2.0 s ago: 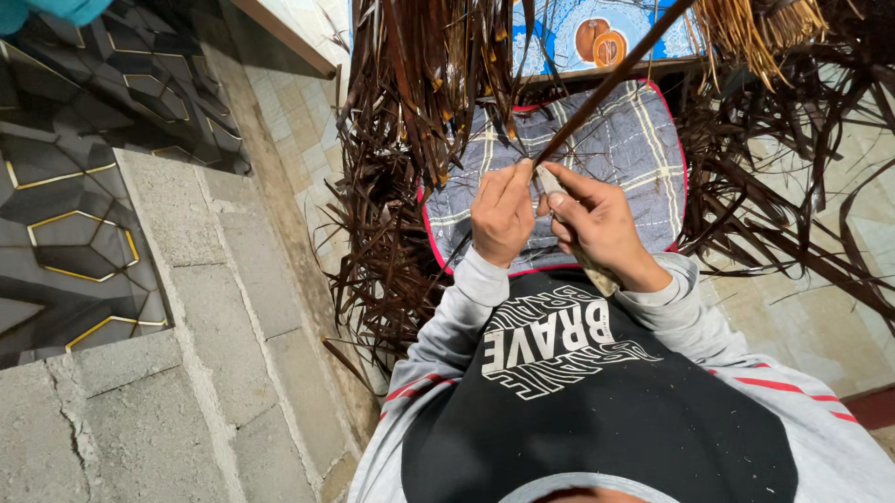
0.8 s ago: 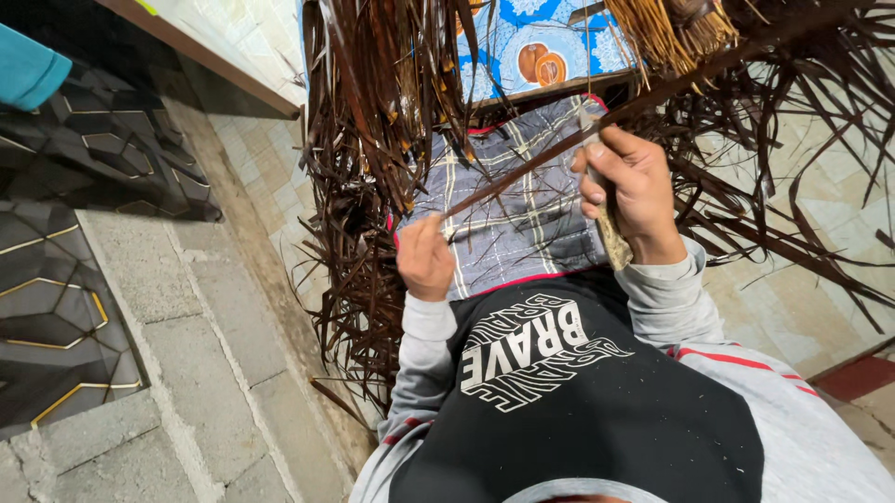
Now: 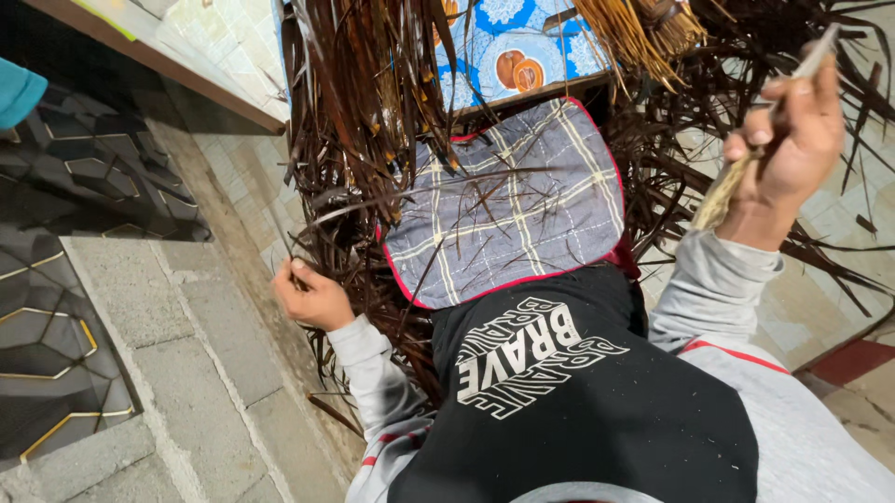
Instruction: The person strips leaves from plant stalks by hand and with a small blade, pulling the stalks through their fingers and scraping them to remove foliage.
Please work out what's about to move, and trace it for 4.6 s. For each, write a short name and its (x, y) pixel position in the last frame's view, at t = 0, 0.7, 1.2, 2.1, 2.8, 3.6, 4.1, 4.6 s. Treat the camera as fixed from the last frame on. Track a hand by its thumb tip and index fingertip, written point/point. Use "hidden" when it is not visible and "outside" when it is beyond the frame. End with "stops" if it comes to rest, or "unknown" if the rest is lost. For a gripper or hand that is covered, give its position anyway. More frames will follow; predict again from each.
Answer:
small knife with pale wrapped handle: (762, 133) (544, 213) (547, 213) (564, 220) (586, 238) (571, 226) (580, 195) (674, 158)
long brown palm leaf stalk: (350, 210) (509, 134) (519, 156) (492, 166) (498, 167) (506, 177) (514, 203) (413, 198)
left hand: (290, 263)/(290, 260) (503, 202)/(491, 188) (502, 196)/(505, 191) (459, 195)/(467, 194) (464, 198)/(470, 198) (477, 204)/(481, 200) (464, 202)/(477, 198) (403, 200)/(413, 196)
right hand: (810, 82)/(820, 48) (505, 185)/(519, 179) (516, 188)/(528, 198) (541, 207)/(533, 207) (556, 225)/(554, 240) (550, 195)/(546, 233) (538, 177)/(543, 186) (693, 104)/(679, 106)

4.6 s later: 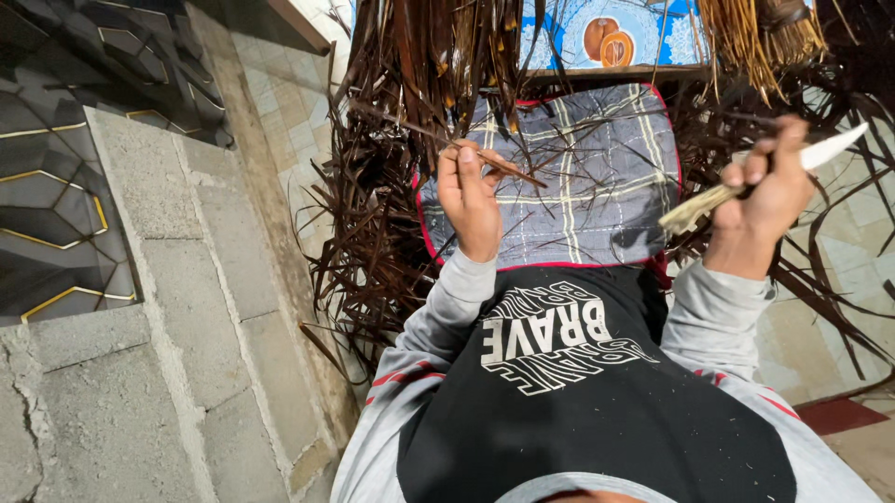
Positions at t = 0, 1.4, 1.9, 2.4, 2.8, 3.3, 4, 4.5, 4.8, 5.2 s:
small knife with pale wrapped handle: (758, 177) (587, 239) (600, 229) (592, 227) (583, 221) (579, 234) (589, 247) (592, 249) stops
long brown palm leaf stalk: (475, 154) (644, 101) (645, 122) (637, 108) (626, 114) (662, 125) (702, 143) (723, 171) (725, 187) (723, 185)
left hand: (465, 154)/(475, 151) (546, 192)/(551, 185) (552, 200)/(558, 196) (534, 187)/(538, 183) (535, 185)/(541, 170) (547, 198)/(556, 195) (550, 211)/(555, 215) (555, 215)/(561, 216) (553, 219)/(558, 227) (554, 222)/(558, 230)
right hand: (801, 124)/(783, 123) (569, 213)/(561, 177) (584, 198)/(583, 164) (590, 197)/(577, 165) (583, 196)/(582, 164) (566, 213)/(545, 163) (573, 222)/(542, 191) (574, 224)/(547, 190) (574, 230)/(549, 194) (576, 232)/(552, 197)

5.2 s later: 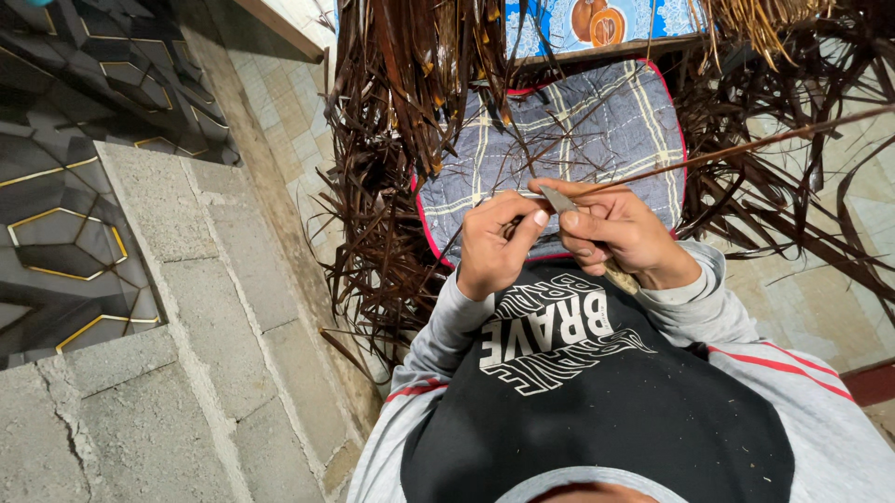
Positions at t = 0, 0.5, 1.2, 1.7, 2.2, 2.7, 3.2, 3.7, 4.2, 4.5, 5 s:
small knife with pale wrapped handle: (587, 239) (586, 229) (576, 236) (582, 236) (627, 214) (588, 232) (575, 239) (575, 242) (580, 246) (631, 220) (576, 245)
long brown palm leaf stalk: (713, 156) (697, 167) (616, 117) (701, 128) (693, 115) (645, 114) (658, 105) (678, 137) (701, 122) (658, 114) (631, 110)
left hand: (542, 210)/(548, 218) (543, 218)/(545, 230) (533, 202)/(541, 199) (534, 208)/(541, 217) (522, 216)/(529, 216) (528, 205)/(539, 211) (536, 198)/(543, 214) (548, 201)/(565, 188) (538, 213)/(543, 230) (517, 224)/(524, 234) (524, 209)/(534, 217)
right hand: (567, 219)/(540, 185) (568, 228)/(545, 193) (555, 217)/(526, 175) (560, 214)/(531, 188) (615, 175)/(585, 142) (573, 206)/(539, 166) (552, 216)/(520, 179) (556, 216)/(529, 192) (562, 222)/(531, 202) (620, 171)/(594, 140) (556, 220)/(528, 181)

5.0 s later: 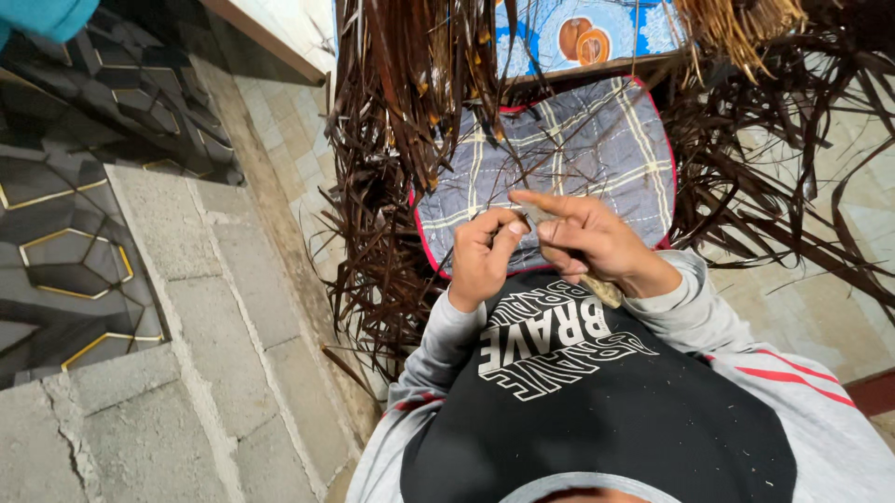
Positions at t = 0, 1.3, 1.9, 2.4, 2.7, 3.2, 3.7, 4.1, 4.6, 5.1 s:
small knife with pale wrapped handle: (568, 254) (600, 229) (605, 228) (644, 205) (576, 237) (546, 230) (563, 195) (569, 170) (539, 198) (574, 166)
long brown palm leaf stalk: (615, 126) (688, 125) (683, 123) (654, 139) (595, 137) (577, 122) (552, 100) (540, 103) (534, 94) (542, 109)
left hand: (517, 222)/(528, 229) (508, 237)/(514, 245) (530, 216)/(538, 215) (485, 230)/(490, 230) (501, 214)/(503, 208) (494, 208)/(496, 210) (497, 217)/(499, 206) (508, 205)/(508, 194) (493, 176)/(500, 165) (453, 200)/(460, 196)
right hand: (548, 231)/(520, 194) (577, 199)/(545, 181) (580, 196)/(551, 183) (632, 160)/(602, 140) (552, 198)/(537, 199) (513, 203)/(486, 189) (529, 159)/(504, 144) (536, 120)/(527, 119) (511, 157)/(493, 143) (548, 122)/(523, 97)

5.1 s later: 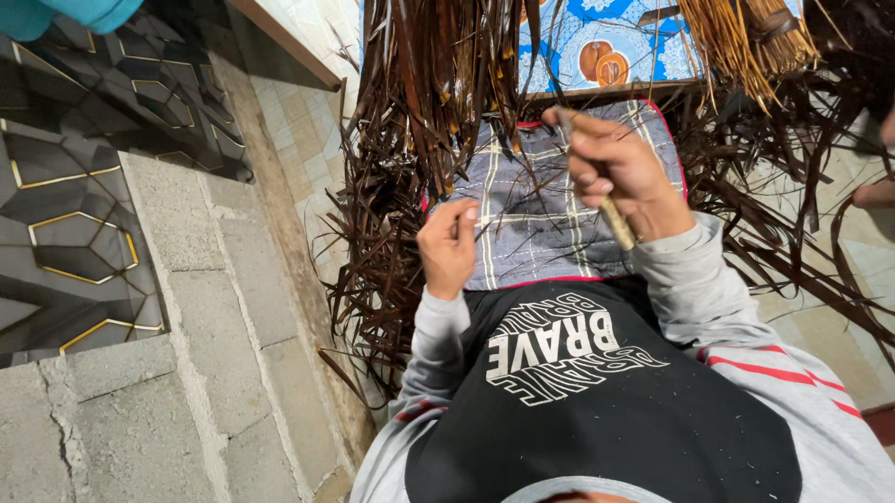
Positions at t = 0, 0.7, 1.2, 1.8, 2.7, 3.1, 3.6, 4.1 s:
small knife with pale wrapped handle: (596, 182) (555, 232) (586, 200) (564, 220) (593, 196) (656, 163) (559, 235) (571, 224)
long brown palm leaf stalk: (566, 126) (552, 133) (556, 147) (531, 151) (551, 143) (591, 117) (539, 147) (548, 153)
left hand: (472, 209)/(479, 205) (490, 207)/(495, 203) (469, 223)/(475, 221) (490, 221)/(496, 219) (435, 233)/(441, 231) (389, 231)/(395, 228) (481, 202)/(485, 194) (493, 212)/(497, 210)
right hand: (574, 138)/(550, 113) (525, 198)/(500, 175) (566, 156)/(551, 128) (545, 188)/(517, 170) (573, 150)/(549, 129) (650, 100)/(626, 76) (530, 200)/(505, 166) (545, 182)/(517, 158)

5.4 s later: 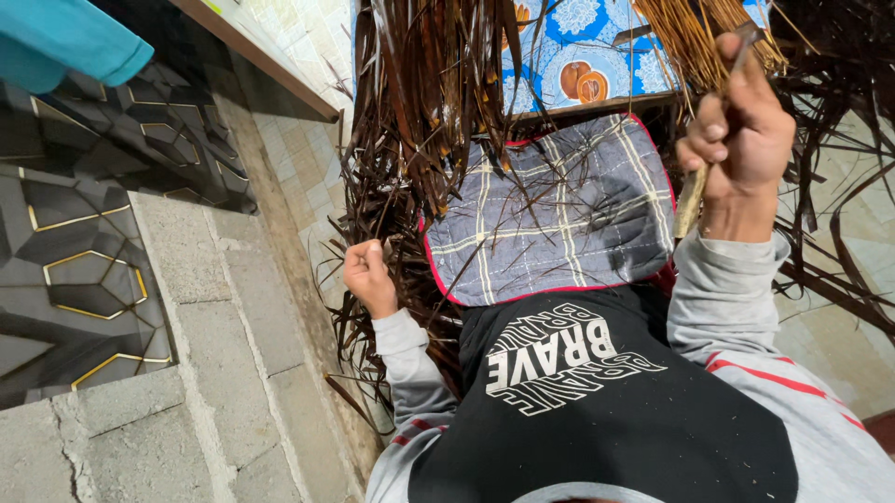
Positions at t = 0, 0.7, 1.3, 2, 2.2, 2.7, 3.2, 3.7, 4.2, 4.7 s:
small knife with pale wrapped handle: (710, 137) (557, 241) (566, 234) (658, 172) (672, 158) (580, 230) (574, 246) (588, 239) (601, 230) (656, 188)
long brown palm leaf stalk: (573, 147) (569, 165) (579, 156) (619, 138) (612, 133) (592, 149) (594, 163) (594, 166) (596, 159) (608, 150)
left hand: (373, 243)/(377, 247) (498, 227)/(507, 226) (509, 229)/(516, 229) (453, 247)/(459, 249) (430, 249)/(439, 251) (491, 245)/(498, 238) (525, 229)/(531, 223) (511, 238)/(519, 233) (495, 247)/(504, 239) (478, 249)/(485, 242)
right hand: (738, 69)/(724, 41) (533, 211)/(507, 184) (541, 203)/(523, 185) (656, 119)/(637, 94) (673, 105)/(654, 83) (553, 194)/(536, 174) (552, 211)/(529, 187) (565, 202)/(543, 189) (577, 190)/(555, 178) (652, 136)/(632, 121)

